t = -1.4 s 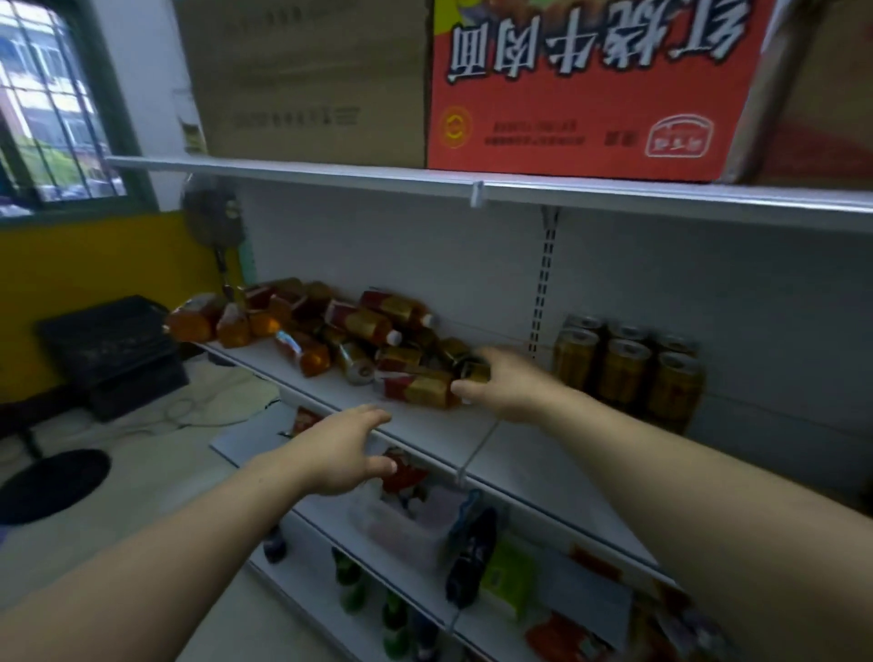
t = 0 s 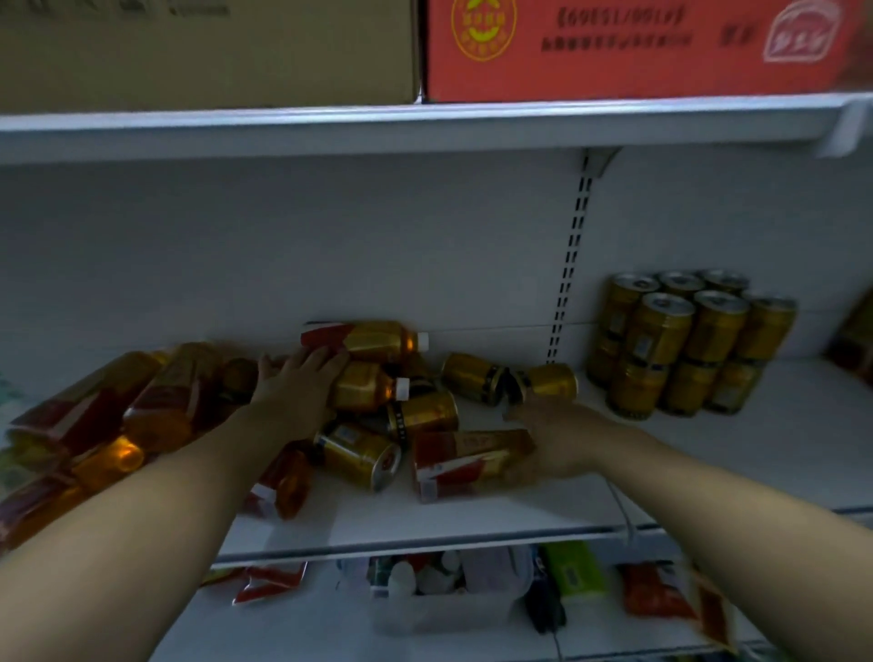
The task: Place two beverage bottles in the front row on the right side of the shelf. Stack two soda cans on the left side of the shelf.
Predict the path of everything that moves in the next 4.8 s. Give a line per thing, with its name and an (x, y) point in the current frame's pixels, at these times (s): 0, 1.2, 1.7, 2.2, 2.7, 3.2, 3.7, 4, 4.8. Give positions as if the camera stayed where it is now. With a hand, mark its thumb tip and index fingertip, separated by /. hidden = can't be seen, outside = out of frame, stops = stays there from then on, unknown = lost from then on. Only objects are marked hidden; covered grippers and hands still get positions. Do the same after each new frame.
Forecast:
small amber drink bottle: (349, 386) (506, 423) (644, 413) outside outside outside outside outside outside
small amber drink bottle: (477, 461) (587, 408) (783, 433) outside outside outside outside outside outside
left hand: (343, 404)/(347, 340) (518, 452)/(489, 402) (663, 435)/(618, 385) outside outside outside outside outside outside
right hand: (494, 475)/(494, 418) (556, 421)/(598, 358) (738, 426)/(810, 378) outside outside outside outside outside outside

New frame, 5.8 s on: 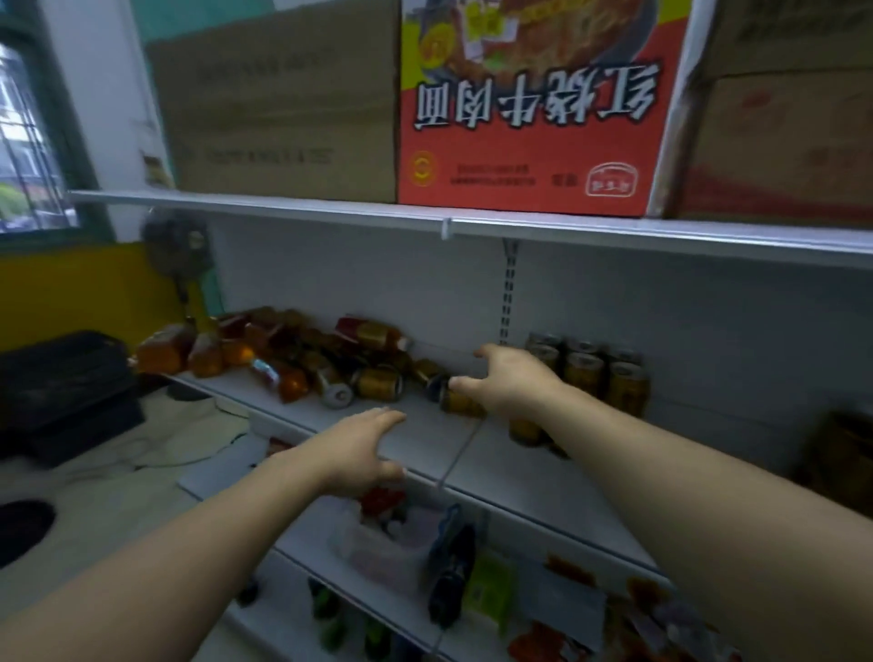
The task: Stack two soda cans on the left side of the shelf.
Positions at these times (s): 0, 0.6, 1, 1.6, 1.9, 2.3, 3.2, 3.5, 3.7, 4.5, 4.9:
gold soda can: (329, 384) (329, 384) (337, 392) (352, 387) (375, 385) (486, 418) (521, 443) (520, 434) stops
gold soda can: (378, 385) (378, 385) (376, 382) (392, 395) (421, 404) (565, 444) (580, 463) (559, 448) stops
left hand: (412, 466)/(406, 404) (315, 408)/(316, 372) (325, 390)/(355, 372) (353, 401)/(363, 375) (381, 394)/(390, 367) (495, 433)/(507, 391) (533, 462)/(527, 419) (527, 453)/(529, 413) (527, 452)/(528, 409) (411, 412)/(407, 379) (416, 383)/(439, 356)
right hand: (446, 374)/(472, 348) (367, 376)/(388, 364) (374, 399)/(390, 372) (378, 404)/(405, 377) (414, 402)/(440, 382) (544, 425)/(612, 416) (564, 467)/(588, 436) (537, 453)/(569, 427) (535, 444)/(568, 422) (446, 392)/(470, 372) (460, 415)/(473, 388)

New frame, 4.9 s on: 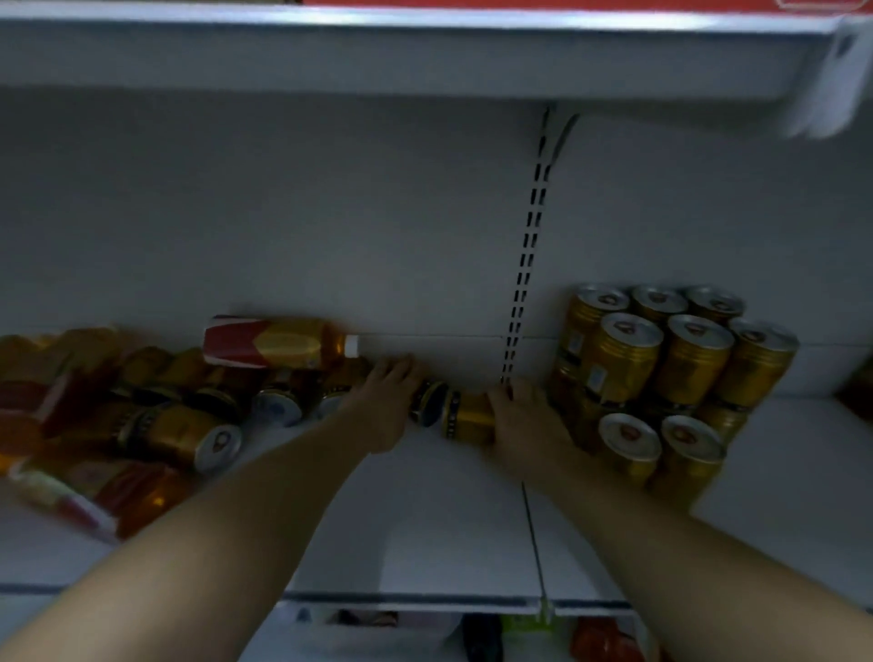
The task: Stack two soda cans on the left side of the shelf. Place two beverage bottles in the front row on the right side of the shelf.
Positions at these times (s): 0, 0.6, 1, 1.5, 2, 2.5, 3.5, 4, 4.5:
gold soda can: (416, 397) (424, 453) (493, 510) (566, 523) (683, 422) (645, 402) stops
gold soda can: (476, 416) (526, 481) (630, 549) (688, 550) (772, 480) (746, 466) hidden hidden hidden
left hand: (395, 406)/(418, 352) (433, 488)/(414, 411) (519, 541)/(467, 448) (601, 566)/(566, 493) (716, 453)/(666, 381) (671, 428)/(608, 364) (297, 607)/(238, 481) outside outside
right hand: (488, 440)/(488, 390) (515, 512)/(544, 421) (601, 569)/(615, 460) (659, 565)/(692, 503) (747, 480)/(780, 433) (723, 484)/(745, 424) (376, 429)/(406, 340) outside/(90, 355) outside/(72, 330)

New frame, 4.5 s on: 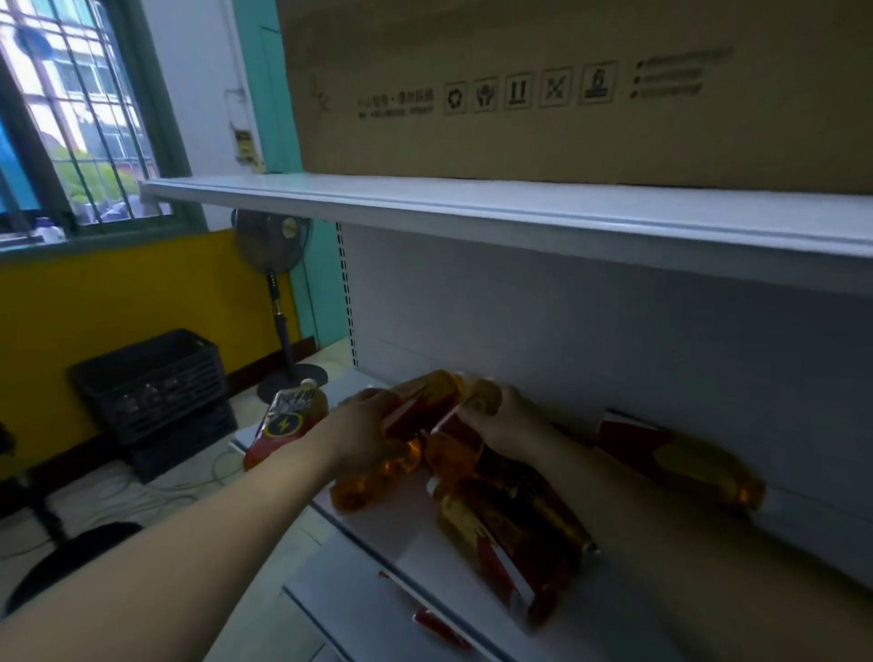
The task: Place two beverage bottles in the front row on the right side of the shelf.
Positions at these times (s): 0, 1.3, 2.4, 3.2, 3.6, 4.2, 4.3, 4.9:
small amber drink bottle: (420, 405) (582, 521) hidden hidden hidden hidden hidden hidden
small amber drink bottle: (461, 431) (756, 599) hidden hidden hidden hidden hidden hidden
left hand: (410, 442)/(402, 388) (580, 530)/(609, 526) unknown
right hand: (453, 404)/(489, 384) (685, 583)/(753, 565) unknown

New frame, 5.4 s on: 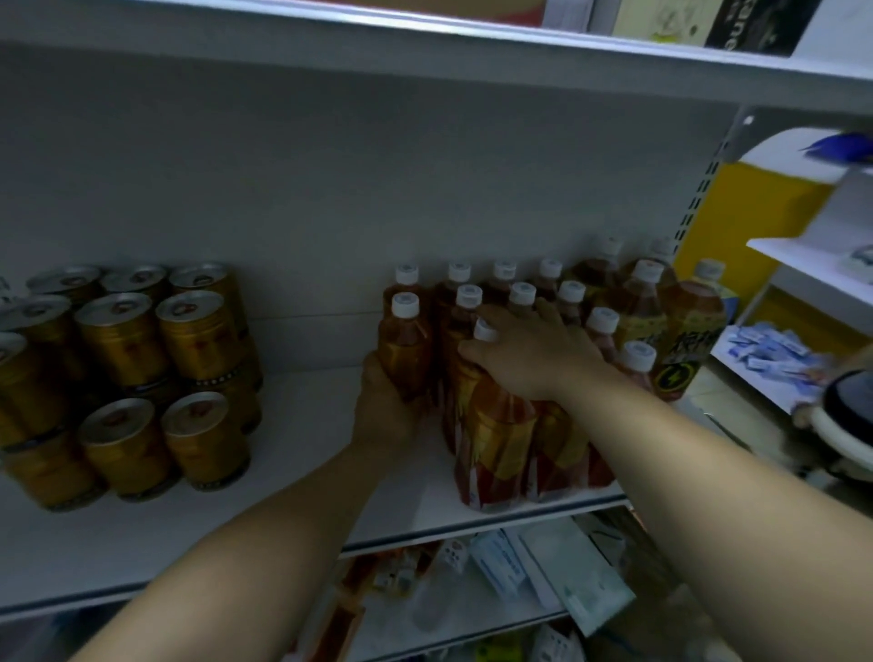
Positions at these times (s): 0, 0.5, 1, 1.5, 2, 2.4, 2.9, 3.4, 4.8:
small amber drink bottle: (404, 355) (417, 351) (409, 338) stops
left hand: (430, 396)/(398, 356) (432, 390)/(403, 349) (390, 398)/(362, 340) outside outside outside outside outside outside
right hand: (459, 339)/(476, 302) (458, 339)/(476, 302) (452, 347)/(476, 325) (40, 377)/(112, 330) outside outside outside outside outside

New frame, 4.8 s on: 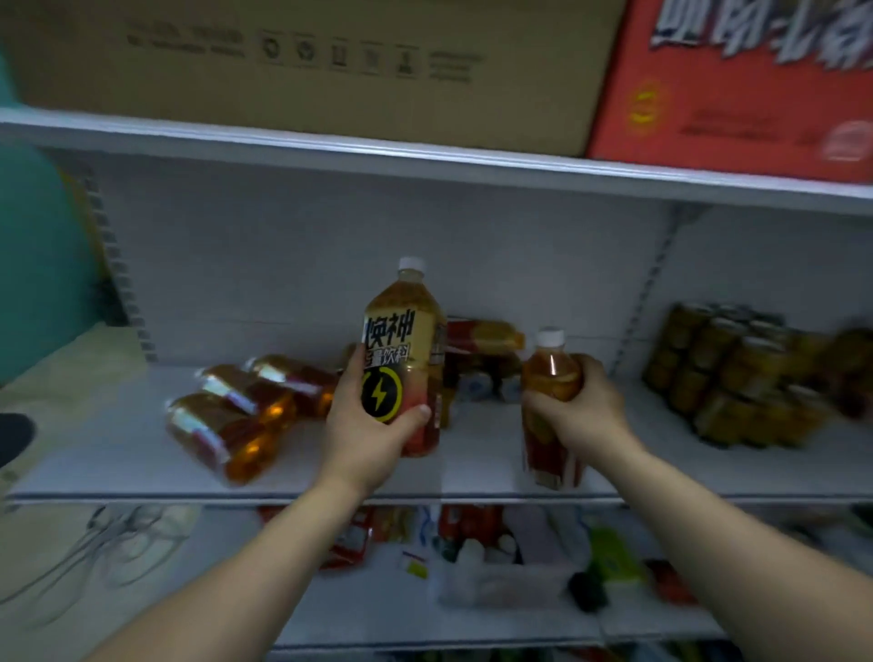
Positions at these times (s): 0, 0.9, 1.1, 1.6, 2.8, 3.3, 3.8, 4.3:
large energy drink bottle with lightning logo: (404, 360) outside outside outside outside outside outside outside
small amber drink bottle: (551, 410) outside outside outside hidden outside outside outside
left hand: (427, 410)/(372, 340) outside/(851, 383) outside outside outside outside outside outside
right hand: (524, 392)/(553, 369) outside outside outside outside outside outside outside

